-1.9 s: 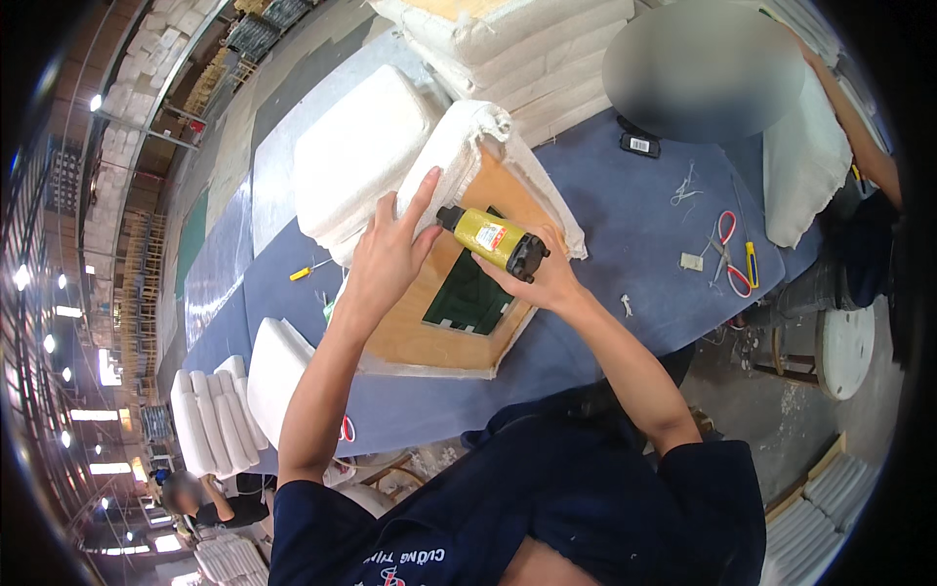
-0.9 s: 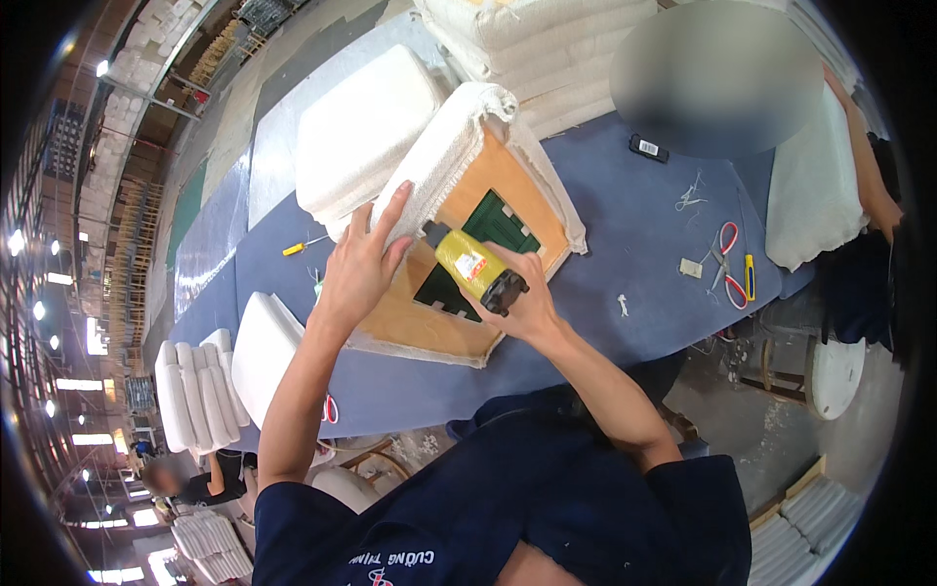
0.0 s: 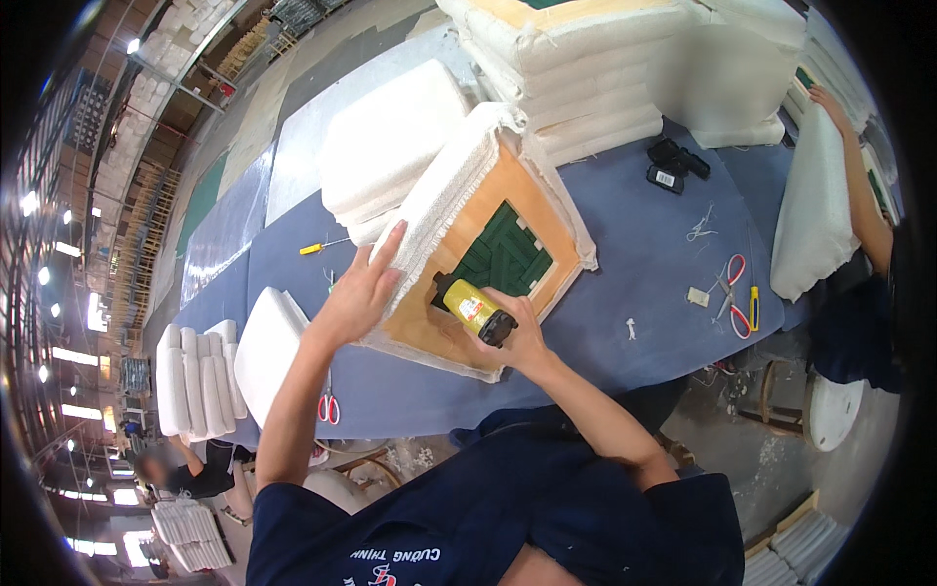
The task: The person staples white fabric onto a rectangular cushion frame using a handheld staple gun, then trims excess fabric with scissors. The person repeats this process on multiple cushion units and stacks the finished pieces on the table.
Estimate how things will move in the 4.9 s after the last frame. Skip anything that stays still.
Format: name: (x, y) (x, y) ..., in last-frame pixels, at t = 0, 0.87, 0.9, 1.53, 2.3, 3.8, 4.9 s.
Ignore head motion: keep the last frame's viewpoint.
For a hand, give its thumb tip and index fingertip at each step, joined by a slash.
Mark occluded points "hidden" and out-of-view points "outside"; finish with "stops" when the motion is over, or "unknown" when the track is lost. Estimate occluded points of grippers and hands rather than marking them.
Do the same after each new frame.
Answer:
yellow and black staple gun: (473, 309) (456, 342) (470, 341) (436, 344) (540, 341) (647, 278) (647, 278)
white upholstered seat cushion: (471, 246) (464, 254) (467, 251) (461, 247) (472, 269) (488, 232) outside
left hand: (392, 271)/(397, 226) (374, 305)/(374, 246) (371, 296)/(377, 248) (382, 340)/(379, 280) (419, 376)/(359, 309) (525, 319)/(547, 298) (504, 11)/(462, 23)
right hand: (468, 333)/(478, 295) (451, 368)/(448, 330) (455, 364)/(452, 328) (437, 365)/(437, 331) (525, 361)/(533, 343) (649, 421)/(631, 290) outside

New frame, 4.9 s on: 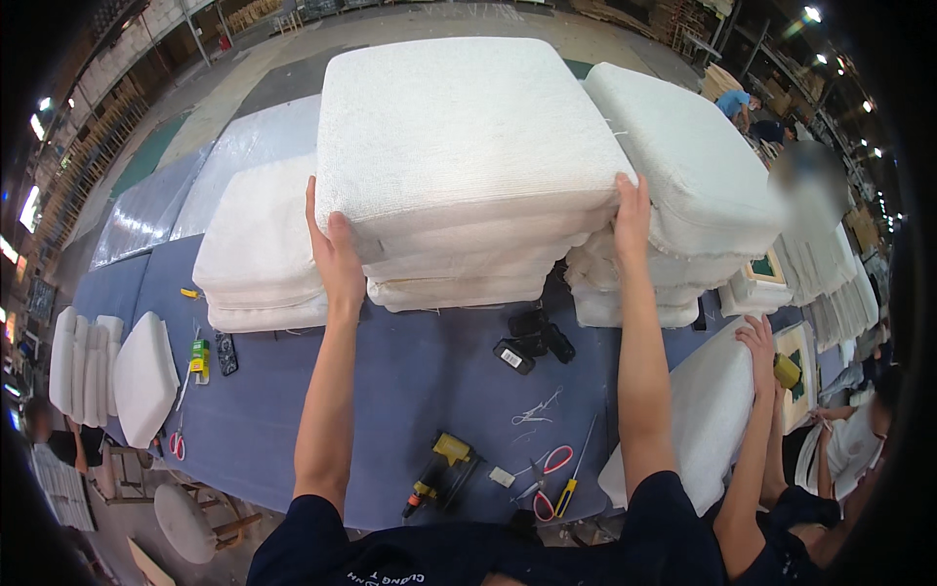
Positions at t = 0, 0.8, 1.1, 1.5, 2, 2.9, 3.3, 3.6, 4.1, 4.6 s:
white upholstered seat cushion: (468, 132) (469, 135) (449, 128) stops
stack of white seat cushions: (461, 261) (464, 257) (468, 251) (464, 249) (462, 252) (453, 237) (460, 268) (453, 238) stops
left hand: (333, 206)/(315, 180) (330, 234)/(333, 217) (362, 237)/(366, 229) (353, 223)/(349, 213) (342, 255)/(354, 245) (340, 255)/(346, 247) (361, 289)/(362, 273) (390, 461)/(392, 454) (402, 566)/(404, 568) (303, 471)/(301, 461)
right hand: (620, 174)/(622, 169) (637, 193)/(608, 180) (598, 201)/(589, 199) (584, 201)/(577, 200) (578, 228)/(567, 225) (572, 238)/(567, 234) (566, 265)/(554, 268) (492, 423)/(483, 421) (453, 502)/(454, 489) (487, 542)/(482, 540)

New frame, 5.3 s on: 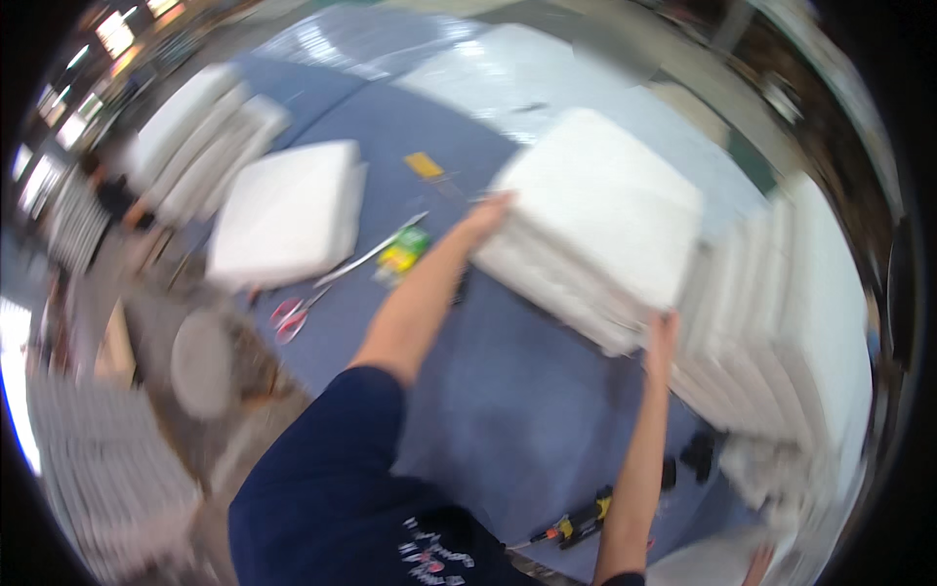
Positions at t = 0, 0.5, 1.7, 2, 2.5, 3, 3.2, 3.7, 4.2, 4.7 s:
white upholstered seat cushion: (600, 212) (601, 266) (610, 539) (658, 529) (621, 490) (483, 476) (456, 457) (477, 459) (477, 459) (475, 451)
red and white scissors: (629, 547) (629, 547) (629, 547) (629, 547) (629, 547) (629, 547) (629, 547) (629, 547) (629, 554) (610, 557)
left hand: (505, 194)/(506, 205) (581, 265)/(582, 246) (641, 567)/(684, 487) (628, 579)/(701, 541) (502, 530)/(515, 494) outside/(263, 485) (357, 428)/(351, 367) (423, 566)/(424, 554) (443, 581)/(453, 564) (489, 557)/(494, 553)
right hand: (653, 318)/(655, 315) (628, 341)/(645, 338) outside (646, 585)/(690, 581) (679, 549)/(710, 546) (593, 579)/(597, 573) (579, 560)/(596, 546) (609, 557)/(647, 523) (619, 557)/(650, 543) (611, 556)/(617, 548)

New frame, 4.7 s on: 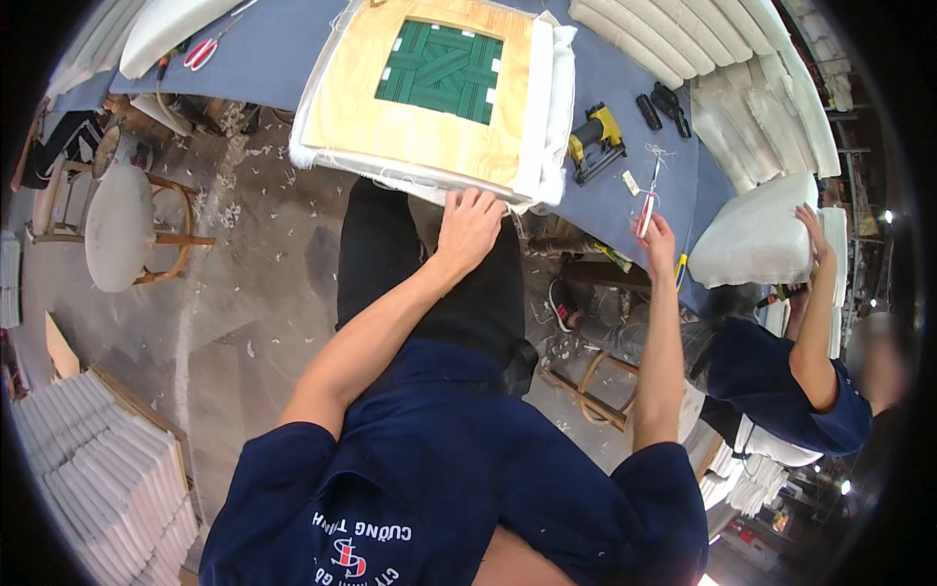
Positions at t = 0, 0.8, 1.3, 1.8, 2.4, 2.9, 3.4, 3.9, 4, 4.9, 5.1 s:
white upholstered seat cushion: (435, 88) (443, 102) (442, 102) (442, 109) (439, 104) (443, 92) (444, 90) (455, 93) (458, 92) (479, 96) (479, 96)
red and white scissors: (647, 205) (520, 255) (510, 243) (503, 230) (504, 234) (513, 231) (523, 243) (534, 254) (533, 252) (595, 308) (600, 229)
left hand: (499, 226)/(504, 211) (494, 235)/(498, 216) (496, 246)/(502, 233) (494, 249)/(503, 232) (493, 248)/(500, 233) (492, 245)/(497, 231) (498, 225)/(498, 220) (491, 224)/(493, 219) (489, 224)/(492, 220) (360, 195)/(356, 189) (305, 188)/(286, 173)
right hand: (644, 224)/(644, 221) (547, 258)/(527, 306) (533, 248)/(514, 289) (533, 239)/(513, 275) (525, 243)/(509, 280) (520, 238)/(504, 278) (518, 241)/(512, 285) (516, 240)/(512, 282) (511, 238)/(508, 279) (545, 280)/(529, 301) (548, 207)/(553, 221)

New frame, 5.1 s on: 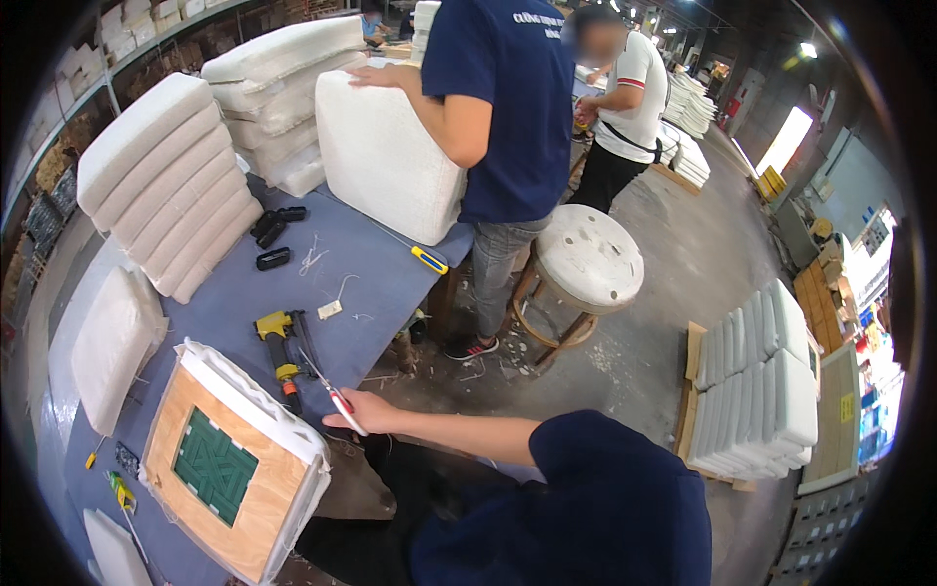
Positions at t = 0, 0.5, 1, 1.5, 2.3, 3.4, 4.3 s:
white upholstered seat cushion: (230, 464) (230, 501) (239, 510) (223, 482) (230, 452) (218, 484) (219, 485)
red and white scissors: (338, 401) (344, 545) (251, 446) (329, 471) (383, 472) (352, 526) (346, 529)
left hand: outside outside/(293, 569) (255, 535)/(254, 523) (196, 507)/(195, 501) (346, 568)/(326, 559) (359, 540)/(350, 533) (359, 540)/(355, 533)
right hand: (326, 424)/(344, 413) (327, 540)/(328, 539) (252, 452)/(251, 429) (321, 490)/(326, 477) (389, 532)/(380, 520) (346, 516)/(380, 534) (343, 519)/(372, 540)

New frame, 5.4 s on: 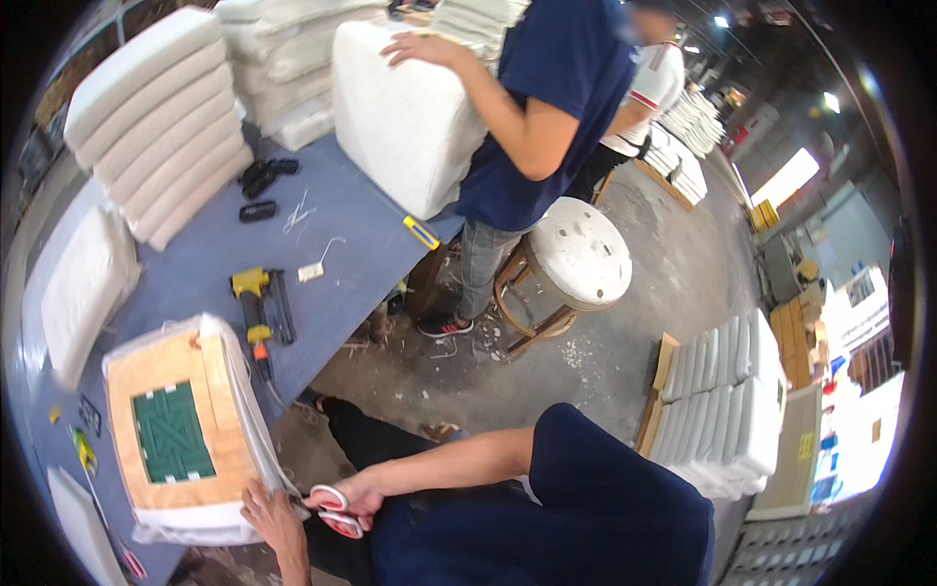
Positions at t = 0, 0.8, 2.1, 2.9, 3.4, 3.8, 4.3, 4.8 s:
white upholstered seat cushion: (187, 437) (190, 430) (231, 446) (89, 464) (62, 445) (68, 481) (101, 475) (92, 507)
red and white scissors: (328, 508) (317, 353) (308, 279) stops
left hand: (284, 500)/(278, 496) (210, 540)/(214, 527) (80, 465)/(53, 455) (139, 448)/(63, 417) unknown
right hand: (301, 501)/(333, 523) (315, 364)/(330, 362) (270, 427)/(278, 383) (110, 407)/(57, 387) unknown

